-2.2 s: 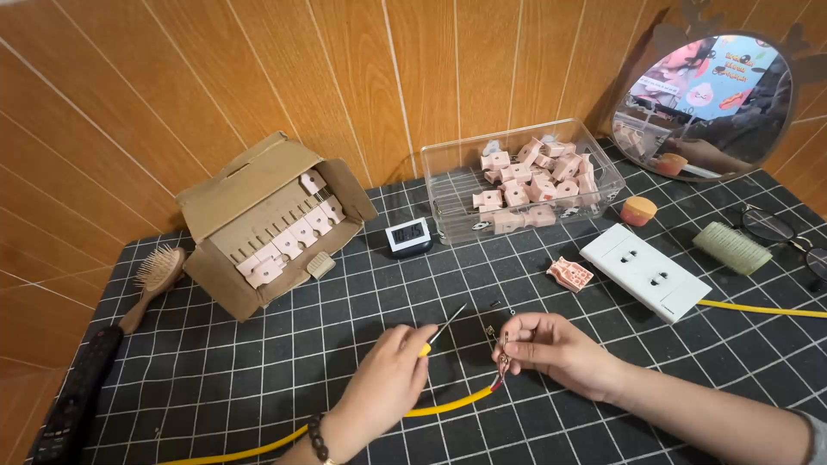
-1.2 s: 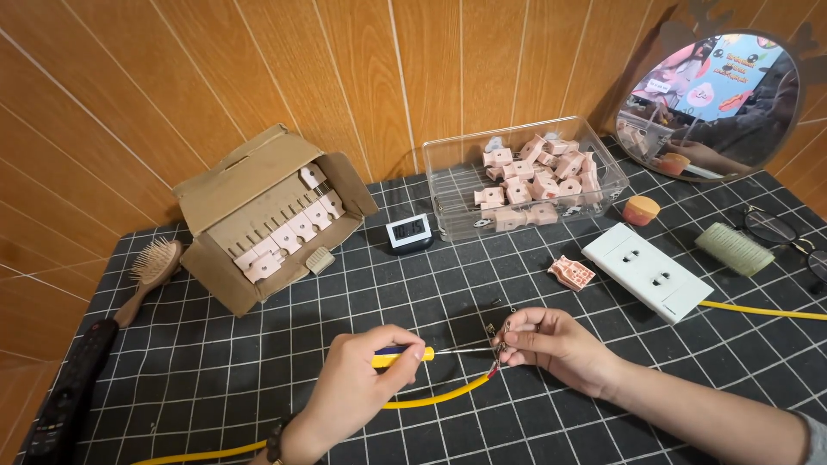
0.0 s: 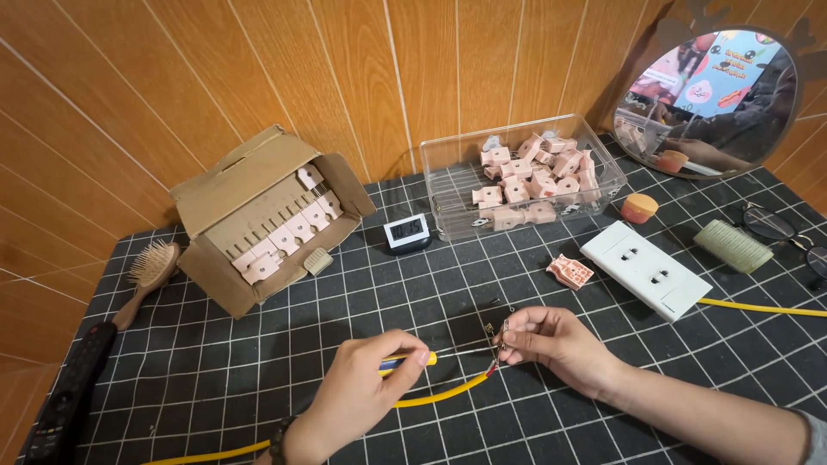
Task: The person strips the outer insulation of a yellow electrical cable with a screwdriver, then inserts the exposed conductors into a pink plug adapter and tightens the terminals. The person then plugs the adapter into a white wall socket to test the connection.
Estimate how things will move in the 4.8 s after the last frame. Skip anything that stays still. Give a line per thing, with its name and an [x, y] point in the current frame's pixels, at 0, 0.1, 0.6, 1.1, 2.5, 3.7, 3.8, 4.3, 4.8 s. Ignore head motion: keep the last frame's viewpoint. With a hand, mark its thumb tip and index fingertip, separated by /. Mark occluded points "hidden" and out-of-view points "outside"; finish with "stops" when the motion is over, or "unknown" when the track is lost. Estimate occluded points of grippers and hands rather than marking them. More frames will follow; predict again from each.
yellow and blue screwdriver: [430, 358] [432, 358] [435, 359] [442, 354] [472, 437] [454, 401] [451, 395] [451, 391] [458, 411]
yellow electrical cable: [406, 403] [407, 402] [429, 397] [431, 396] [358, 416] [348, 404] stops
metal plug prong: [499, 342] [500, 341] [500, 341] [501, 340] [499, 347] [473, 316] [467, 313] [466, 317] [478, 323]
left hand: [426, 355]/[428, 359] [433, 363]/[427, 357] [442, 378]/[438, 337] [432, 379]/[444, 356] [470, 402]/[491, 371] [442, 390]/[478, 352] [441, 384]/[473, 346] [442, 378]/[468, 343] [445, 390]/[479, 356]
right hand: [507, 339]/[502, 335] [509, 339]/[503, 334] [507, 337]/[502, 334] [507, 338]/[503, 335] [504, 337]/[500, 340] [507, 334]/[490, 326] [514, 333]/[489, 324] [501, 348]/[497, 340] [512, 335]/[503, 328]

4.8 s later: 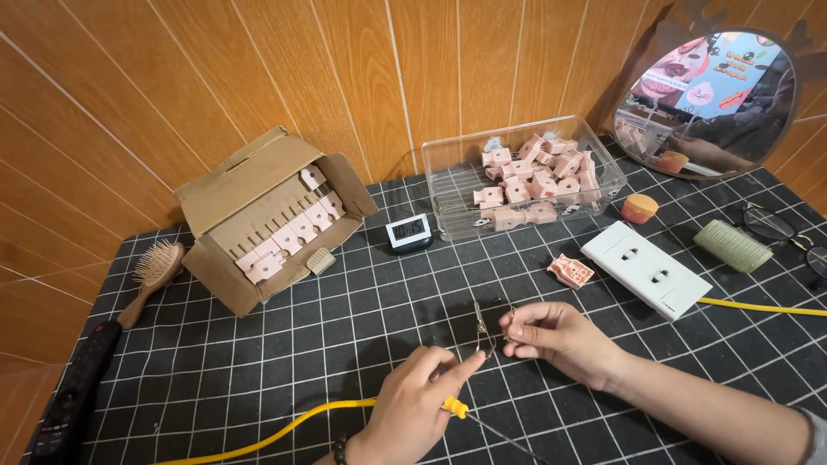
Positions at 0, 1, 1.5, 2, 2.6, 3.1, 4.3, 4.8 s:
yellow and blue screwdriver: [460, 409] [462, 411] [464, 417] [394, 305] [422, 352] [428, 359] stops
yellow electrical cable: [351, 403] [354, 405] [358, 404] [390, 396] [398, 397] [409, 400] [448, 385] [411, 400]
metal plug prong: [507, 328] [498, 344] [502, 349] [502, 335] stops
left hand: [447, 389]/[480, 354] [452, 393]/[482, 357] [453, 397]/[483, 367] [384, 320]/[388, 304] [420, 358]/[422, 346] [425, 361]/[428, 354] [441, 390]/[442, 333] [432, 373]/[431, 342]
right hand: [513, 334]/[504, 327] [507, 348]/[498, 344] [507, 352]/[496, 344] [510, 336]/[498, 328] [509, 338]/[500, 331] [508, 343]/[498, 335] [507, 344]/[502, 337] [507, 345]/[502, 343]

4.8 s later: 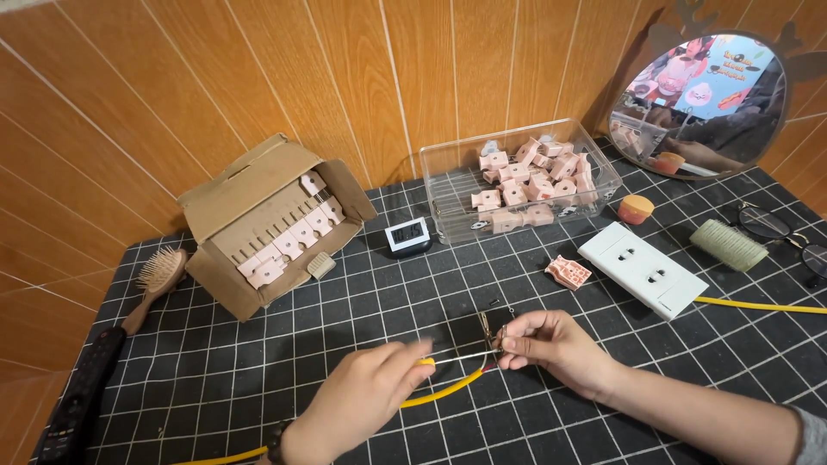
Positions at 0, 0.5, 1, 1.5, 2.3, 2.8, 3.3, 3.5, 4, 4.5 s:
yellow and blue screwdriver: [429, 363] [417, 335] [363, 314] stops
yellow electrical cable: [411, 403] [394, 404] [329, 414] [329, 394] [319, 385] [321, 384] [321, 383] [323, 382] [331, 397] [333, 398]
metal plug prong: [485, 325] [485, 325] [482, 328] [439, 292] [427, 286] [431, 287] [419, 282] [424, 289] [468, 326] hidden
pink plug shell half: [571, 274] [571, 274] [571, 274] [547, 288] [510, 311] [516, 315] [517, 314] [518, 320] [519, 331] [489, 338]
left hand: [431, 375]/[430, 344] [417, 347]/[423, 327] [460, 393]/[459, 374] [438, 358]/[442, 350] [426, 345]/[429, 337] [428, 348]/[432, 339] [421, 343]/[430, 329] [426, 350]/[435, 323] [448, 379]/[460, 349] [449, 373]/[466, 356]
right hand: [506, 347]/[501, 345] [506, 336]/[499, 333] [504, 356]/[494, 348] [518, 314]/[539, 256] [511, 325]/[504, 306] [512, 328]/[502, 297] [510, 332]/[508, 301] [510, 333]/[505, 311] [505, 334]/[488, 335] [473, 362]/[460, 340]

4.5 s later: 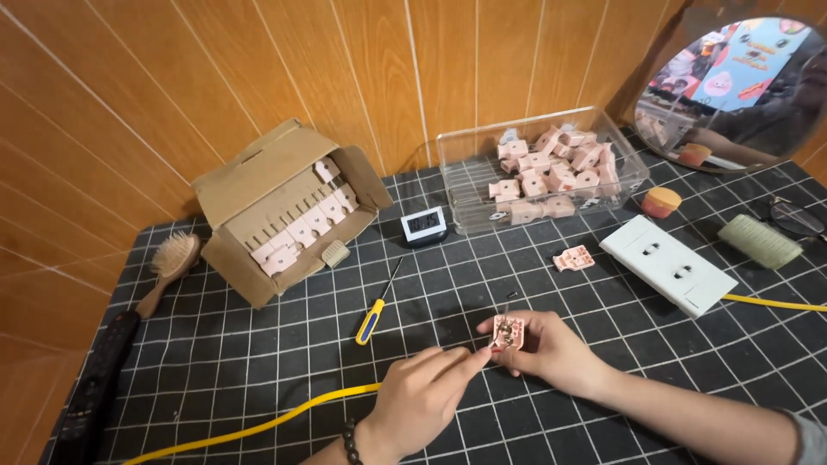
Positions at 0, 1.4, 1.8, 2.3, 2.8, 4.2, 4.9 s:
yellow electrical cable: [351, 391] [364, 414] [366, 411] [395, 421] [395, 432] [400, 446] [424, 442]
pink plug shell half: [508, 333] [500, 333] [501, 335] [491, 360] [493, 364] [491, 379] [491, 379]
left hand: [468, 368]/[486, 352] [456, 381]/[484, 358] [463, 377]/[487, 354] [492, 328]/[495, 334] [493, 333]/[494, 337] [490, 352]/[488, 357] [584, 279]/[574, 259]
right hand: [490, 357]/[477, 335] [500, 327]/[475, 344] [502, 331]/[479, 352] [488, 354]/[465, 363] [492, 352]/[468, 369] [482, 374]/[472, 389] [482, 377]/[470, 387]

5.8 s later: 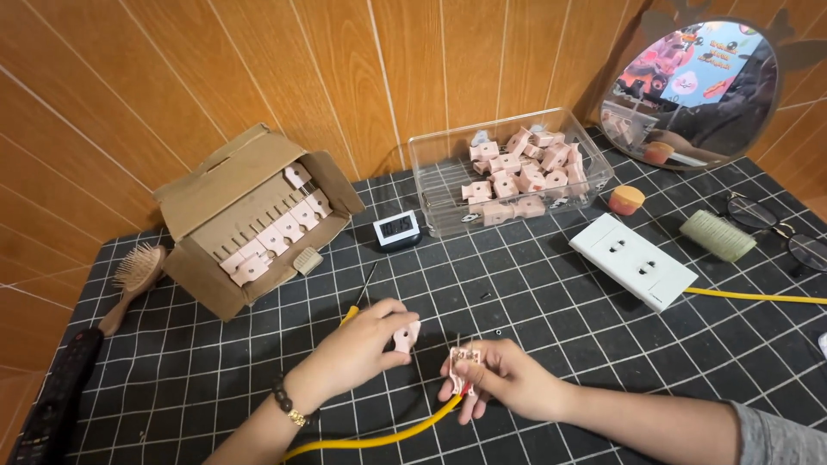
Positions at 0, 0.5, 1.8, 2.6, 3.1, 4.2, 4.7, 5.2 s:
yellow electrical cable: [375, 442] [384, 435] [417, 423] [388, 446] [426, 414] [397, 382] stops
pink plug shell half: [464, 367] [477, 369] [469, 373] [476, 397] [476, 355] [437, 317] stops
pink plug shell half: [406, 337] [464, 368] [467, 367] [466, 398] [471, 355] [436, 318] stops
small dark screw: [486, 294] [486, 294] [486, 294] [444, 335] [464, 361] hidden hidden hidden
left hand: [407, 360]/[417, 323] [464, 391]/[472, 350] [463, 372]/[465, 337] [432, 337]/[440, 336] [462, 359]/[457, 363] [440, 325]/[443, 302] [441, 325]/[443, 303] [446, 327]/[449, 307]
right hand: [456, 365]/[443, 377] [458, 365]/[449, 377] [456, 391]/[459, 386] [459, 421]/[445, 387] [460, 378]/[447, 364] [514, 342]/[487, 319] [501, 328]/[487, 311] [503, 333]/[501, 336]

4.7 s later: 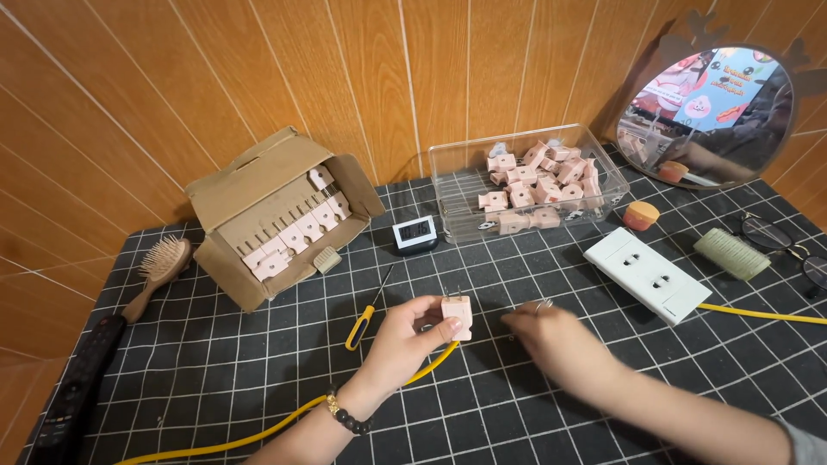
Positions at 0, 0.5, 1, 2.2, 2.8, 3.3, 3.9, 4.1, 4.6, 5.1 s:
yellow and blue screwdriver: [370, 310] [370, 310] [370, 310] [402, 287] [441, 346] [450, 350] [462, 356] [469, 354] [463, 367] [463, 360]
yellow electrical cable: [412, 381] [415, 382] [408, 414] [384, 396] [447, 379] [465, 369] [476, 363] stops
pink plug shell half: [456, 318] [460, 320] [486, 351] [494, 321] [496, 321] [494, 325] [499, 324] [499, 325] [507, 328] [500, 326]
pink plug shell half: [456, 318] [460, 320] [486, 351] [494, 320] [496, 319] [494, 324] [499, 322] [499, 324] [507, 328] [500, 325]
small dark screw: hidden hidden hidden [494, 320] [496, 321] [493, 326] [498, 323] [497, 326] [509, 330] [500, 330]
left hand: [459, 325]/[461, 304] [464, 327]/[467, 308] [490, 360]/[487, 334] [399, 308]/[401, 288] [446, 349]/[435, 346] [454, 355]/[439, 356] [466, 360]/[442, 369] [469, 368]/[454, 368] [462, 370]/[445, 380] [466, 363]/[446, 375]
right hand: [515, 333]/[502, 316] [517, 339]/[515, 342] [495, 345]/[484, 349] [497, 331]/[488, 320] [499, 332]/[489, 317] [495, 339]/[492, 329] [500, 333]/[488, 324] [500, 335]/[488, 324] [507, 340]/[496, 332] [501, 338]/[491, 324]

